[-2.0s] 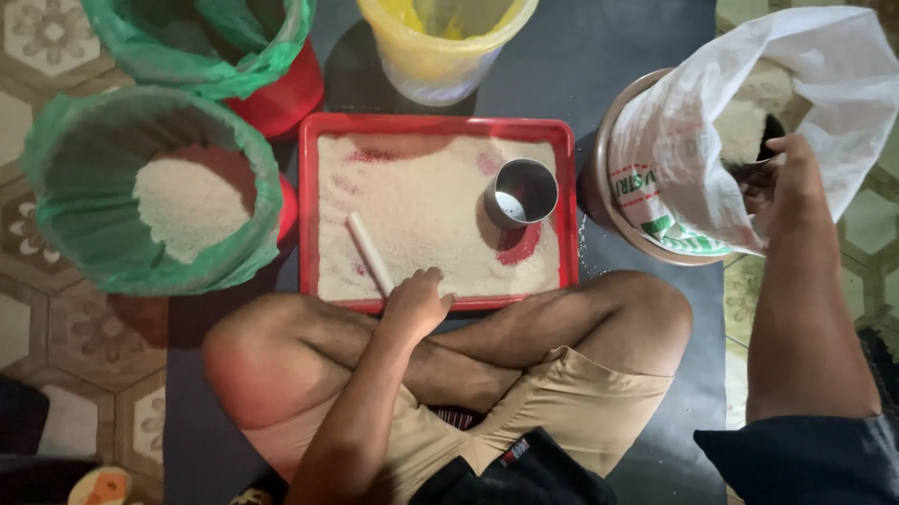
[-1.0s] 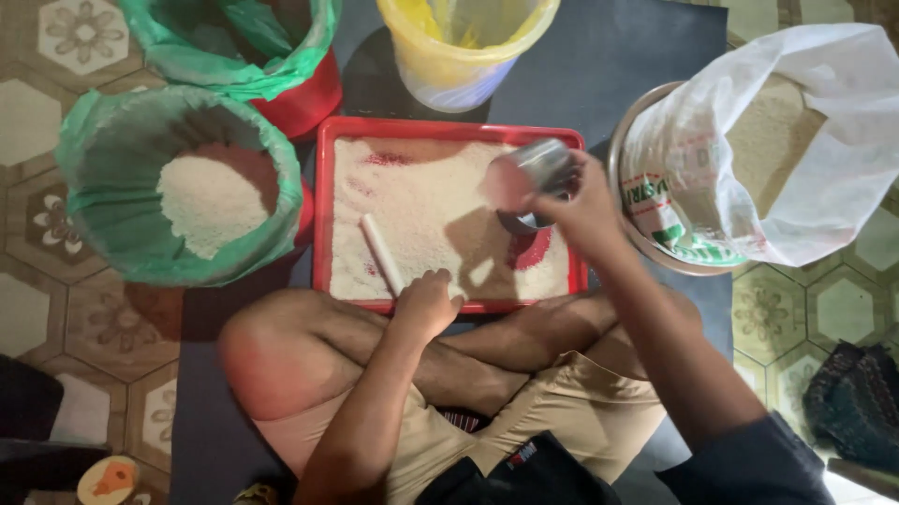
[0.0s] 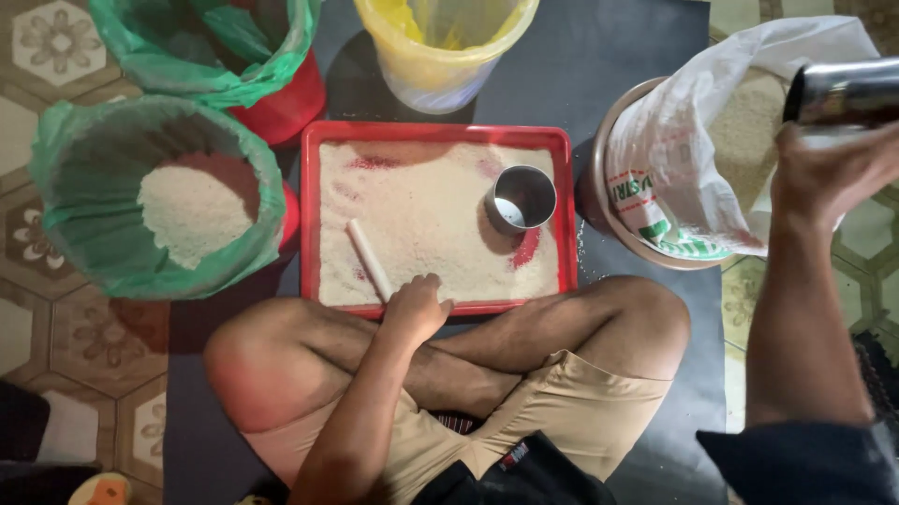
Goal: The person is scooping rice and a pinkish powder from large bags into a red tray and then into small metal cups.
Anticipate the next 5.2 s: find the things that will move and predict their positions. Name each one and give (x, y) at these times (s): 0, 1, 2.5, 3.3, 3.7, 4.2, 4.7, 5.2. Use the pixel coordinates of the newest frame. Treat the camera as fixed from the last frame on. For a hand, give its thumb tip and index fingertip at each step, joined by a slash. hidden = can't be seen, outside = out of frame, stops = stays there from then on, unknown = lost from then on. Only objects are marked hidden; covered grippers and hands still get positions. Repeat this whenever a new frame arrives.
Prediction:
small steel cup: (847, 95) (763, 134) (631, 137) (733, 126) (738, 137) (807, 106) (521, 170) (493, 172)
white plastic tube: (369, 260) (369, 259) (354, 239) (384, 225) (376, 225) (367, 219) (384, 231) (393, 230)
left hand: (449, 302)/(434, 285) (447, 302)/(432, 284) (385, 255)/(346, 230) (396, 237)/(383, 235) (390, 237)/(384, 226) (383, 235)/(370, 217) (398, 237)/(389, 223) (404, 240)/(394, 224)
right hand: (794, 129)/outside (801, 148)/(754, 139) (586, 172)/(680, 141) (734, 142)/(734, 107) (756, 144)/(730, 157) (856, 139)/(824, 117) (503, 215)/(563, 151) (495, 217)/(517, 185)

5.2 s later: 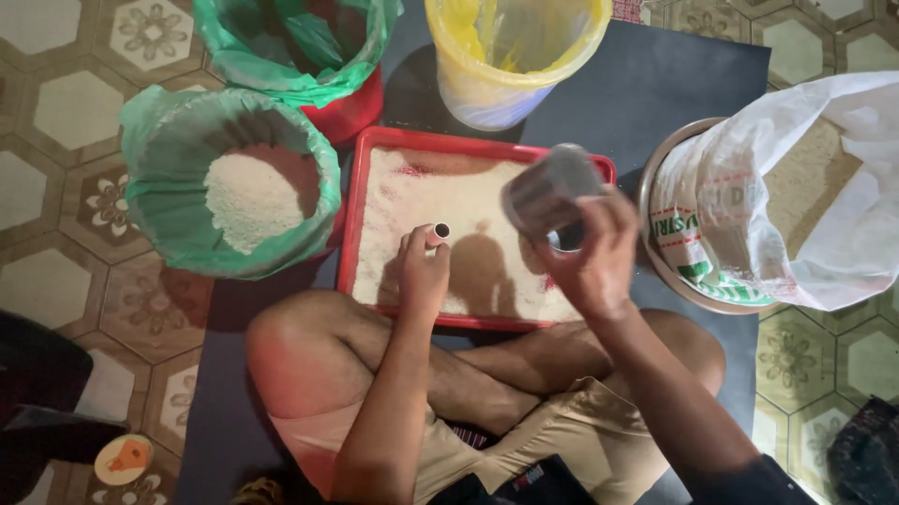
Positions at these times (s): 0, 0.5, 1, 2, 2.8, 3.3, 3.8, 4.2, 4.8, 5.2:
small steel cup: (551, 191) (863, 169) (779, 217) (832, 196) (645, 192) (525, 180) (520, 215) (543, 224) (515, 276) (495, 288)
white plastic tube: (437, 237) (439, 238) (434, 235) (433, 235) (430, 235) (425, 232) (436, 236) (422, 231) (406, 216) (379, 226)
left hand: (446, 249)/(439, 231) (444, 252)/(440, 232) (440, 250)/(437, 232) (439, 250)/(436, 230) (438, 248)/(433, 229) (438, 243)/(431, 227) (444, 249)/(433, 236) (426, 251)/(419, 237) (435, 246)/(423, 216) (256, 198)/(190, 168)
right hand: (546, 234)/(575, 205) (826, 189)/(873, 170) (784, 221)/(806, 212) (861, 221)/(825, 209) (675, 223)/(672, 204) (505, 220)/(559, 162) (511, 255)/(550, 188) (535, 253)/(567, 216) (496, 284)/(537, 250) (468, 288)/(504, 252)

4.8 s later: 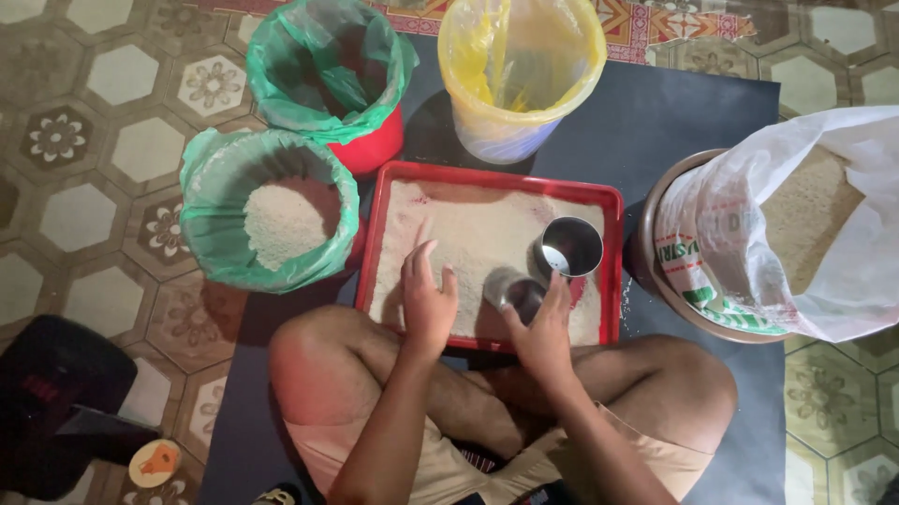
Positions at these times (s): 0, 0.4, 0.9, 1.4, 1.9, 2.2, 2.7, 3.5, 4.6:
small steel cup: (517, 296) (500, 308) (514, 301) stops
white plastic tube: (420, 241) (396, 251) stops
green-lined red bucket of rice: (271, 210) (271, 210) (281, 210) (279, 206) (279, 210) (281, 205) (277, 208) (297, 205) (293, 211)
left hand: (446, 269)/(434, 241) (289, 226)/(236, 201) (293, 227)/(267, 220) (287, 223)/(268, 218) (286, 227)/(268, 222) (286, 224)/(269, 221) (287, 224)/(273, 226) (311, 221)/(295, 225) (305, 227)/(291, 233)
right hand: (506, 306)/(546, 273) (480, 310)/(515, 276) (479, 366)/(479, 350) (483, 375)/(476, 337) (480, 344)/(475, 337) (483, 345)/(477, 327) (492, 332)/(482, 317) (476, 339)/(479, 325) (466, 279)/(466, 283)

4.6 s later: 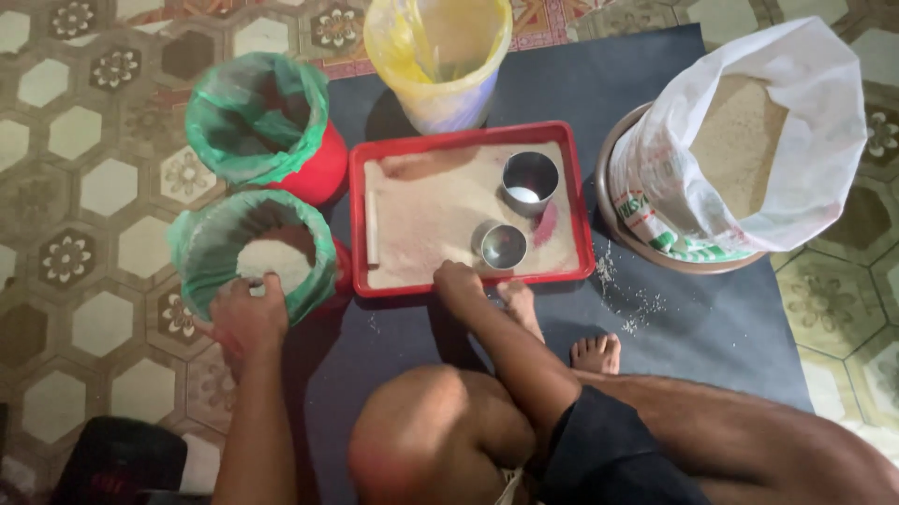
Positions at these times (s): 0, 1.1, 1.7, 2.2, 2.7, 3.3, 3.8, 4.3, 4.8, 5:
green-lined red bucket of rice: (258, 260) (258, 228) (251, 257) (257, 259) (268, 298) (261, 286) stops
empty green-lined red bucket: (265, 129) (265, 129) (265, 129) (265, 129) (265, 129) (261, 151) (263, 146) (264, 126) stops
yellow-lined white bucket: (438, 56) (438, 56) (438, 56) (438, 56) (438, 56) (438, 56) (433, 87) (436, 75) stops
left hand: (268, 270)/(258, 279) (256, 250)/(248, 253) (264, 268)/(248, 272) (305, 307)/(296, 304) (316, 360)/(303, 347) (284, 181)/(274, 164) (287, 209)/(282, 182) (559, 331)/(524, 257) (497, 359)/(482, 334) (486, 357)/(480, 343)
right hand: (450, 274)/(452, 278) (454, 290)/(455, 283) (462, 338)/(467, 330) (462, 353)/(468, 346) (467, 364)/(474, 358) (459, 161)/(457, 119) (478, 99)/(473, 97) (506, 164)/(498, 112) (583, 244)/(591, 230) (585, 266)/(601, 252)

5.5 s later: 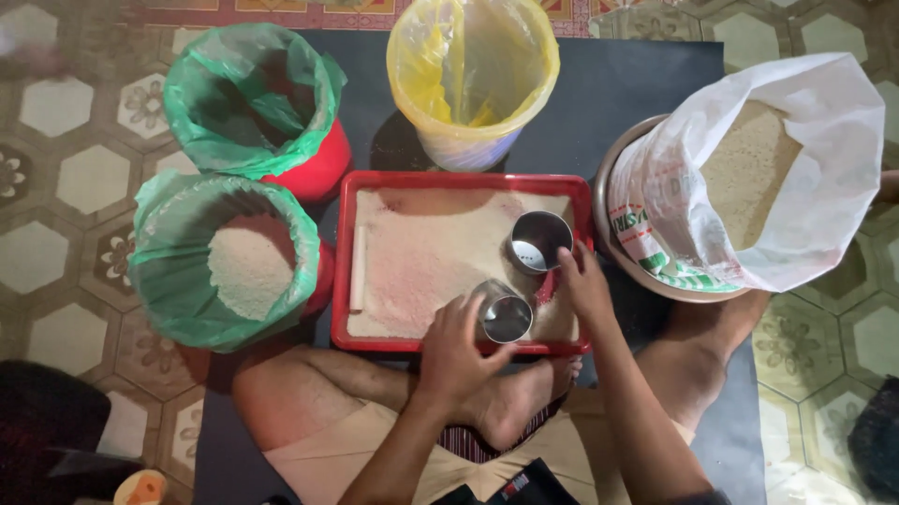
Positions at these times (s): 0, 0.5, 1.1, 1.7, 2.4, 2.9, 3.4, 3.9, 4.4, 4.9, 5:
small steel cup: (503, 314) (475, 293) (409, 272) (434, 254) (470, 263) stops
large steel cup: (539, 241) (527, 248) (522, 257) (502, 248) (548, 232) (533, 230) (530, 230) (528, 230) (522, 225) stops
white plastic tube: (357, 269) (357, 269) (357, 269) (357, 269) (357, 269) (357, 269) (357, 269) (373, 269) (380, 272) (392, 270) (394, 270)
left hand: (510, 348)/(480, 294) (496, 308)/(447, 262) (433, 273)/(386, 249) (456, 262)/(404, 228) (485, 286)/(451, 232) (424, 291)/(398, 269) (414, 289)/(383, 273) (394, 293)/(369, 277) (397, 292)/(372, 278) (407, 295)/(382, 275) (407, 293)/(384, 275)
right hand: (556, 250)/(573, 242) (528, 255)/(571, 238) (488, 279)/(557, 252) (505, 255)/(528, 255) (526, 254)/(599, 231) (506, 265)/(581, 222) (501, 270)/(579, 218) (500, 273)/(580, 216) (495, 273)/(574, 210) stops

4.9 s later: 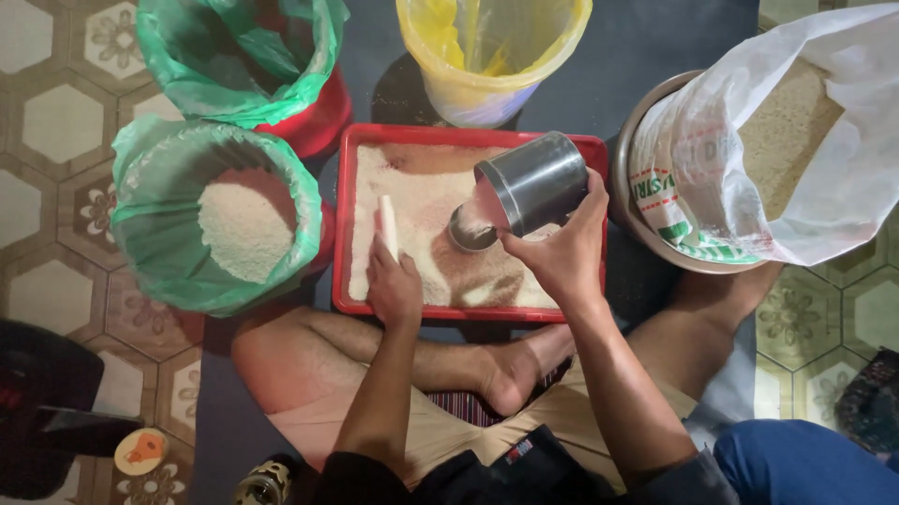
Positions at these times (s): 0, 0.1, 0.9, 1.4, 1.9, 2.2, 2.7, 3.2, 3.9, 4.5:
large steel cup: (532, 184) (533, 183) (534, 181) (533, 181) (536, 177) (534, 176) (532, 176) (530, 174) (523, 178) (571, 224)
right hand: (499, 236)/(588, 168) (499, 236)/(588, 168) (496, 236)/(589, 160) (494, 237)/(588, 158) (496, 236)/(592, 155) (497, 237)/(590, 156) (494, 238)/(587, 155) (497, 236)/(589, 153) (500, 231)/(582, 163) (541, 259)/(609, 212)

